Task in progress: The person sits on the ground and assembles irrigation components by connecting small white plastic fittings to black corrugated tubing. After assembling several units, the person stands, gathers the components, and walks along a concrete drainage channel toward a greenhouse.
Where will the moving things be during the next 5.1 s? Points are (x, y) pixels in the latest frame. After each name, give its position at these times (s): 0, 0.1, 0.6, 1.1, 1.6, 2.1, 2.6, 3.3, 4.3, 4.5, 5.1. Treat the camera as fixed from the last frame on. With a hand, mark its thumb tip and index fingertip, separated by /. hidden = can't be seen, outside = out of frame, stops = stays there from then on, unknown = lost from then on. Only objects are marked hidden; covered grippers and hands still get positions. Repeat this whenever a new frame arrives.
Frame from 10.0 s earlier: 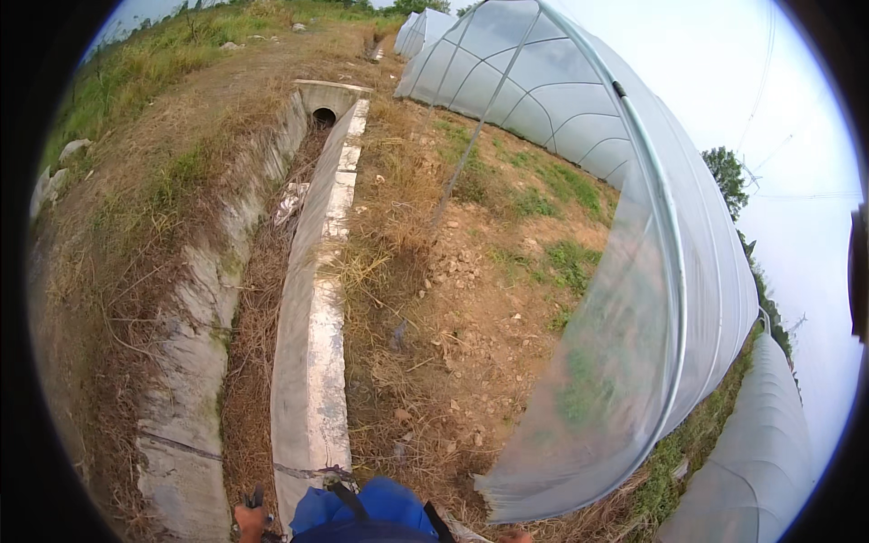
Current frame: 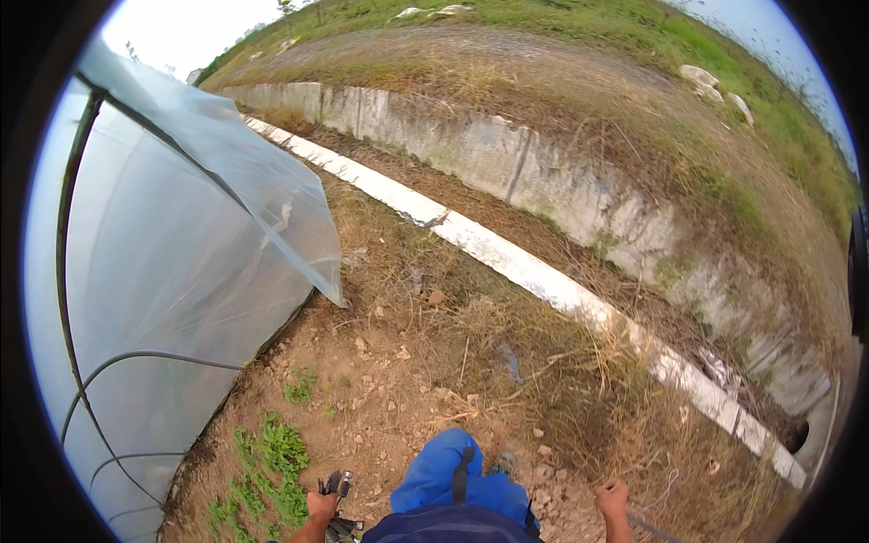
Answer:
bundle of black irrigation tubes with white fittings: (338, 505) (346, 488) (383, 274) (337, 210) (315, 194) (283, 146) (273, 149) (237, 133) (198, 159) (197, 165) (181, 191)
left hand: (338, 492)/(328, 500) (343, 474)/(335, 485) (384, 257)/(376, 271) (338, 197)/(334, 210) (307, 194)/(308, 203) (277, 145)/(278, 152) (266, 150)/(267, 155) (233, 135)/(234, 138) (195, 161)/(196, 162) (194, 166)/(195, 166) (181, 191)/(182, 189)
right hand: (599, 491)/(606, 494) (614, 434)/(619, 437) (550, 293)/(554, 295) (510, 157)/(513, 159) (418, 116)/(423, 118) (370, 104)/(375, 104) (333, 98)/(338, 97) (289, 105)/(291, 106) (221, 145)/(224, 147) (213, 150)/(216, 152) (191, 165)/(194, 166)

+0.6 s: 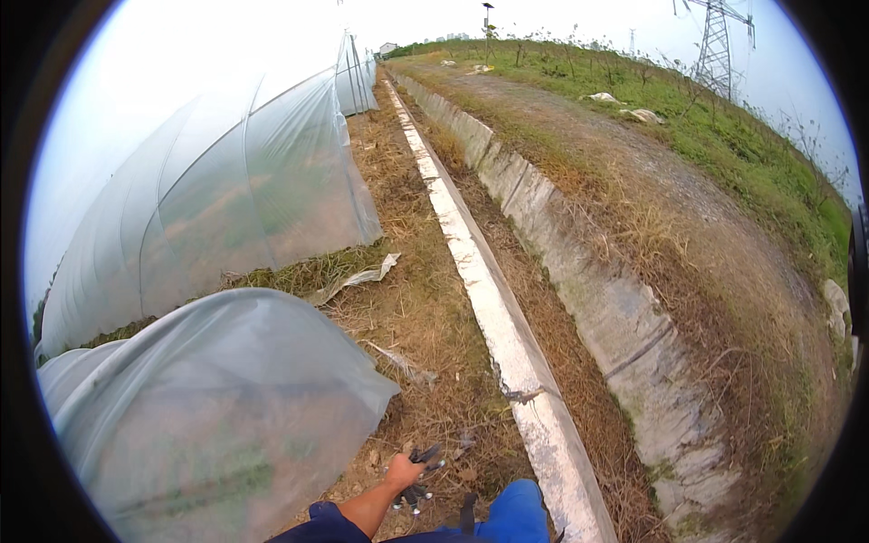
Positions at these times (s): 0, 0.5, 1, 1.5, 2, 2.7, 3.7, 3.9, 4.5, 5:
bundle of black irrigation tubes with white fittings: (414, 479) (411, 379) (411, 304) (411, 207) (405, 193) (382, 145) (336, 142) (333, 146) (309, 158) (276, 153)
left hand: (426, 465)/(412, 466) (422, 359)/(411, 367) (402, 300)/(397, 311) (407, 201)/(403, 210) (398, 190)/(396, 196) (378, 144)/(377, 147) (333, 141)/(333, 144) (330, 146)/(331, 146) (309, 158)/(311, 158) (274, 154)/(274, 154)
right hand: outside (634, 409)/(636, 410) (573, 273)/(578, 279) (531, 208)/(536, 212) (497, 168)/(502, 169) (452, 141)/(453, 143) (368, 139)/(370, 142) (359, 137)/(361, 141) (334, 137)/(336, 139) (320, 141)/(323, 142)

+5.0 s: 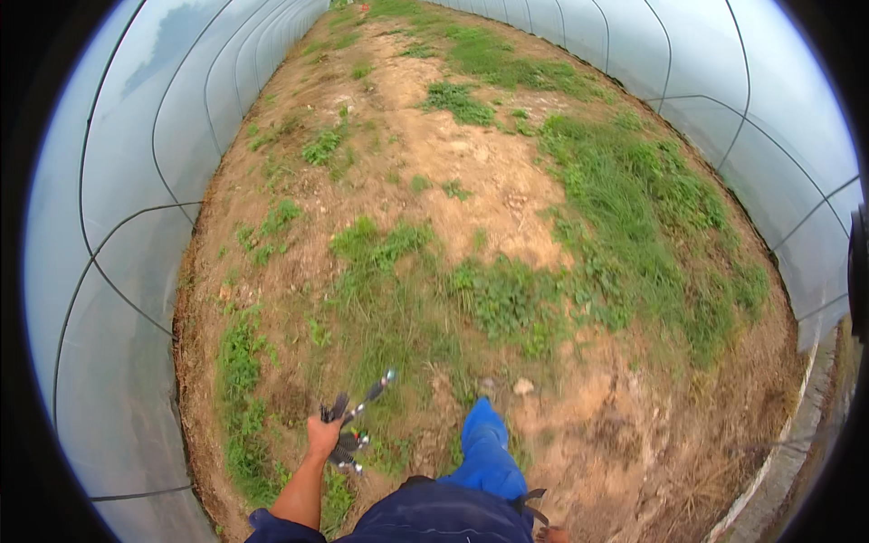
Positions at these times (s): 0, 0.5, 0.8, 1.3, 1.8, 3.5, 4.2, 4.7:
bundle of black irrigation tubes with white fittings: (345, 430) (356, 363) (382, 231) (387, 108) (381, 122) (363, 46) (360, 36) (360, 34)
left hand: (339, 421)/(335, 426) (356, 339)/(349, 353) (370, 220)/(367, 229) (385, 104)/(382, 107) (382, 121)/(380, 123) (361, 46)/(360, 47) (360, 36)/(360, 37) (360, 34)/(359, 34)
right hand: (538, 523)/(540, 523) (572, 265)/(573, 269) (533, 219)/(535, 226) (522, 159)/(523, 164) (492, 98)/(494, 101) (420, 46)/(421, 47) (406, 36)/(406, 38) (398, 21)/(400, 23)

